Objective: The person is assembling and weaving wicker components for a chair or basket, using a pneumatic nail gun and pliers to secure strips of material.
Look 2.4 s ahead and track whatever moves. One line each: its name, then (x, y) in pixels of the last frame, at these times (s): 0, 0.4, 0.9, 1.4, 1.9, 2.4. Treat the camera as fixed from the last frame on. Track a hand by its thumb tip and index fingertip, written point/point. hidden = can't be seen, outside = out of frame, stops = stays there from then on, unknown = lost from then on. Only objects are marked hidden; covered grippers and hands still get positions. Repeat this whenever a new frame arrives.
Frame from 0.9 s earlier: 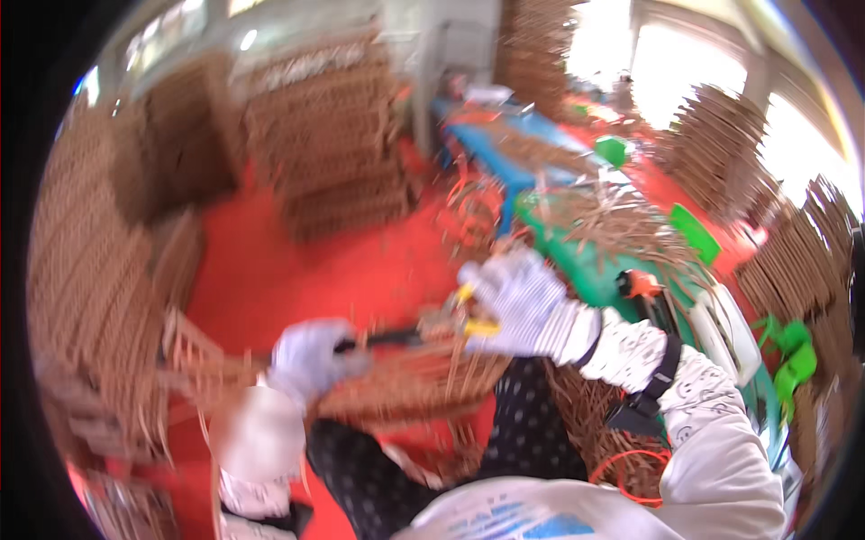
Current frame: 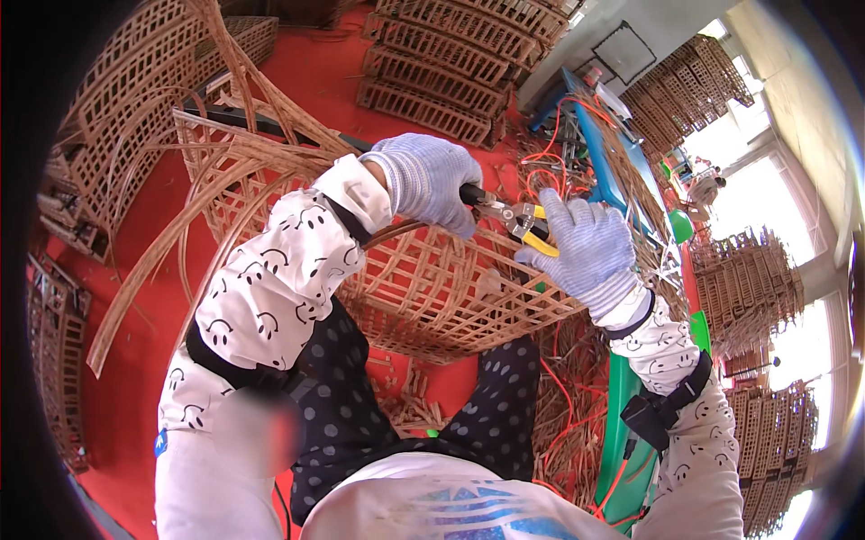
yellow-handled pliers: (520, 221) (552, 214) (550, 210) (483, 193) (370, 170) (440, 166)
woven wicker basket with black frame: (399, 263) (380, 284) (358, 270) (346, 272) (342, 268) (395, 255)
left hand: (463, 235)/(453, 200) (463, 249)/(458, 197) (318, 218)/(298, 177) (284, 215)/(282, 155) (295, 206)/(295, 144) (334, 193)/(336, 133)
right hand: (528, 258)/(549, 194) (534, 257)/(563, 204) (532, 253)/(561, 198) (475, 248)/(511, 157) (391, 220)/(404, 128) (430, 209)/(479, 172)

